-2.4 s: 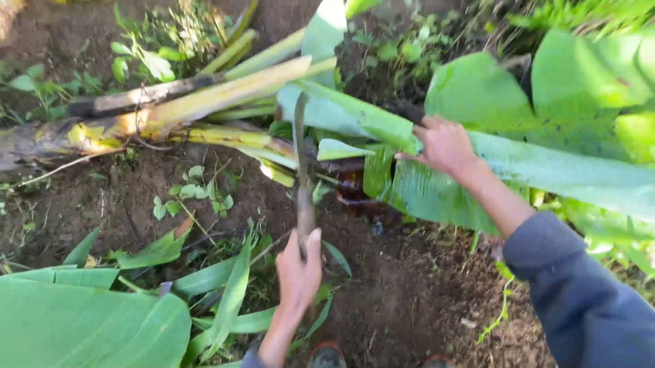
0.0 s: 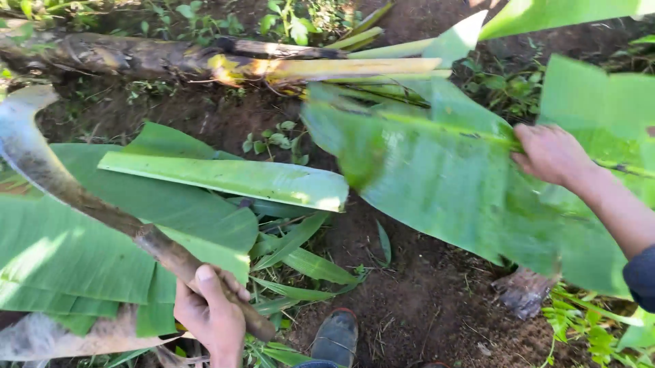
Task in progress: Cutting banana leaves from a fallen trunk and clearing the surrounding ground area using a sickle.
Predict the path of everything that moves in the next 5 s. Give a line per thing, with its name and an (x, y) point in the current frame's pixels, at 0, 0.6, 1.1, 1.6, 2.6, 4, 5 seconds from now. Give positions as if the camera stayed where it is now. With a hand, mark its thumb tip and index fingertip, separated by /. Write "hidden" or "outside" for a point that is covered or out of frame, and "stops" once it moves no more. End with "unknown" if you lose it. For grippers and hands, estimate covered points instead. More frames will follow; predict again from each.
sickle with wooden handle: (128, 227) (132, 239) (258, 193) (233, 217) (199, 247) (65, 358) (140, 282)
large green banana leaf with brown spots: (501, 174) (387, 207) (389, 205) (359, 198) (327, 190) (167, 224) (165, 226)
left hand: (207, 268)/(223, 277) (183, 283)/(199, 292) (287, 242)/(292, 255) (264, 261)/(267, 270) (190, 291)/(184, 308) outside (142, 311)/(130, 336)
right hand: (511, 157)/(523, 144) (285, 195)/(273, 156) (443, 237)/(441, 188) (455, 212)/(447, 197) (418, 179)/(401, 174) (326, 260)/(320, 208) (341, 192)/(338, 187)

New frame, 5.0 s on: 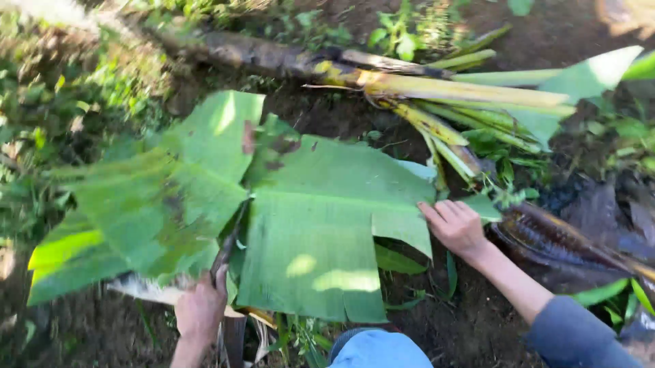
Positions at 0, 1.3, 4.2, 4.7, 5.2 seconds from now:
sickle with wooden handle: (227, 245) (217, 263) (426, 198) (476, 233) (396, 246)
large green banana leaf with brown spots: (261, 204) (207, 205) hidden (262, 179) (262, 179)
dried brown banana leaf: (573, 240) (573, 240) (528, 258) (542, 223) (608, 221)
left hand: (225, 270)/(211, 288) (238, 296)/(217, 309) (423, 241)/(415, 262) (455, 261)/(434, 259) (392, 263)/(377, 271)
right hand: (422, 211)/(420, 206) (328, 260)/(319, 245) (614, 299)/(631, 288) (636, 260)/outside outside

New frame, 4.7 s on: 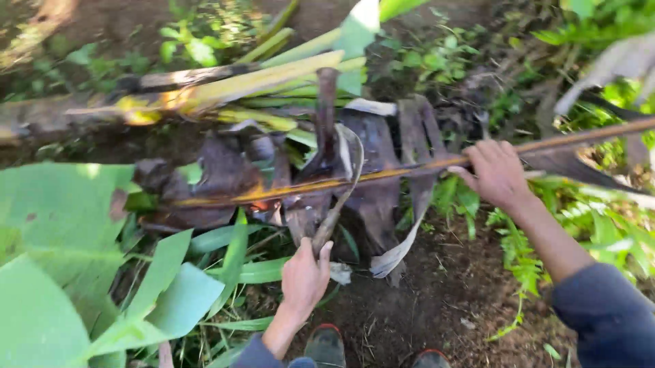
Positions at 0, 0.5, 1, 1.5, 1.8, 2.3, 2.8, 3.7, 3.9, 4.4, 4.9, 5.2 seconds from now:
sickle with wooden handle: (336, 210) (286, 253) (332, 262) (329, 307) (343, 315) (325, 240) (336, 224) (311, 221) (310, 237) (321, 254) (336, 279) (346, 296)
dried brown banana leaf: (379, 174) (418, 150) (388, 118) (334, 197) (338, 191) (341, 198) (341, 187) (341, 183) (344, 194) (365, 193) (239, 207) (377, 115)
left hand: (329, 245)/(314, 253) (289, 273)/(281, 287) (333, 296)/(327, 316) (333, 321)/(320, 333) (331, 335)/(315, 337) (322, 273)/(307, 279) (332, 256)/(320, 264) (321, 262)/(305, 264) (304, 268)/(287, 270) (306, 286)/(290, 273) (289, 307)/(280, 302) (330, 335)/(338, 331)
right hand: (451, 170)/(469, 158) (466, 143)/(484, 145) (379, 123)/(388, 106) (366, 208)/(367, 177) (417, 178)/(411, 159) (414, 199)/(427, 196) (425, 187)/(436, 179) (421, 182)/(437, 180) (423, 190)/(439, 186) (462, 169)/(478, 164) (496, 105)/(498, 90) (412, 130)/(438, 132)

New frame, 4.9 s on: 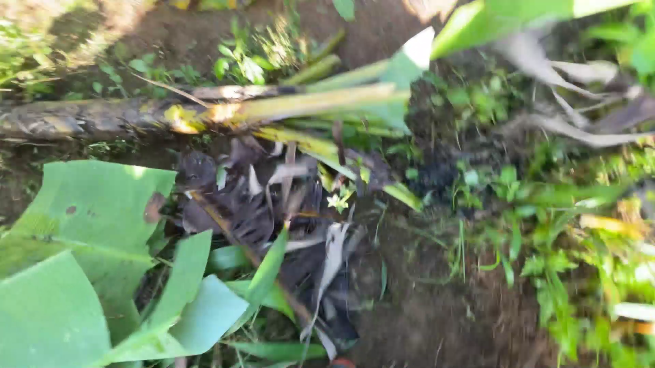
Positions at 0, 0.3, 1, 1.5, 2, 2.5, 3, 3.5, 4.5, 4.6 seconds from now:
sickle with wooden handle: (360, 312) (370, 331) (137, 365) (148, 341) outside outside outside (59, 89) (453, 216) (447, 232)
dried brown banana leaf: (271, 225) (421, 148) (294, 201) (291, 204) (158, 147) outside outside outside hidden hidden
left hand: (311, 336)/(302, 329) outside outside outside outside outside outside (108, 140)/(79, 144) (448, 244)/(434, 247) (432, 262)/(420, 258)
right hand: (542, 150)/(545, 135) (456, 168)/(482, 172) (309, 243)/(303, 199) (311, 233)/(312, 225) (214, 195)/(235, 163) outside (181, 325)/(166, 310) (284, 238)/(277, 219) (475, 260)/(470, 250) (491, 239)/(490, 220)

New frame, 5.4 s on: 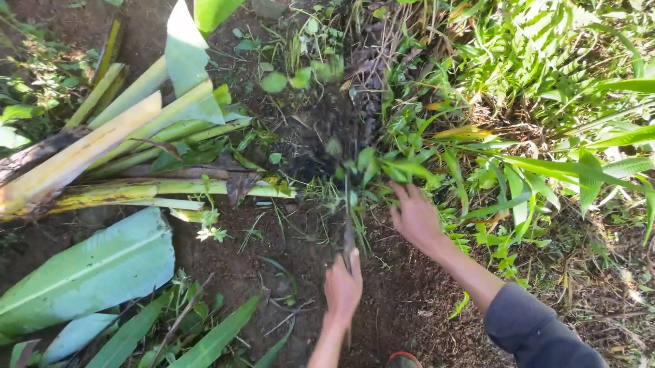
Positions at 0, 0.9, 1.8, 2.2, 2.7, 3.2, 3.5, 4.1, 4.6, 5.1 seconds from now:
sickle with wooden handle: (348, 225) (396, 189) (390, 85) (420, 175) (395, 202) (391, 201) (398, 236) (396, 248) (408, 254) (359, 153)
bunch of dry stalks and weeds: (374, 77) (374, 77) (374, 77) (374, 77) (374, 77) (425, 131) (424, 147) (411, 167) (404, 197) (396, 189)
left hand: (358, 253)/(355, 269) (405, 216)/(404, 231) (396, 108)/(388, 114) (425, 213)/(409, 214) (405, 235)/(408, 241) (386, 226)/(368, 230) (397, 268)/(377, 265) (394, 284)/(370, 277) (408, 292)/(391, 289) (356, 179)/(337, 178)
right hand: (395, 205)/(391, 186) (429, 189)/(426, 167) (426, 230)/(438, 210) (459, 196)/(442, 165) (465, 236)/(463, 206) (467, 239)/(465, 214) (467, 235)/(466, 214) (458, 248)/(458, 236) (455, 260)/(458, 253) (395, 240)/(411, 199)

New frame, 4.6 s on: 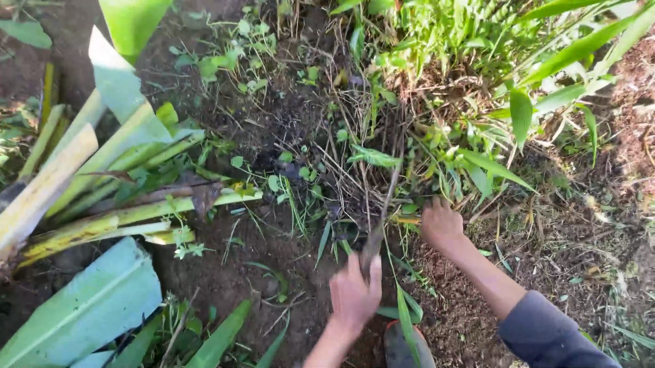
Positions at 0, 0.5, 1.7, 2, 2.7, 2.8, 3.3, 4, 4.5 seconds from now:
sickle with wooden handle: (379, 227) (312, 142) (317, 258) (281, 207) (292, 263) (277, 248) (295, 246) (226, 250) (281, 267)
bunch of dry stalks and weeds: (358, 174) (355, 169) (355, 235) (336, 243) (341, 274) (337, 278) (346, 290) (330, 302) (335, 306)
left hand: (384, 262)/(370, 264) (315, 167)/(297, 171) (324, 290)/(309, 295) (283, 245)/(263, 246) (277, 290)/(274, 285) (273, 282)/(259, 266) (277, 278)/(274, 263) (221, 282)/(217, 277) (266, 298)/(263, 283)
right hand: (428, 224)/(430, 216) (368, 217)/(374, 175) (414, 244)/(388, 220) (380, 282)/(354, 220) (387, 264)/(365, 261) (389, 279)/(376, 268) (386, 277)/(379, 278) (374, 281)/(356, 283) (361, 296)/(355, 291)

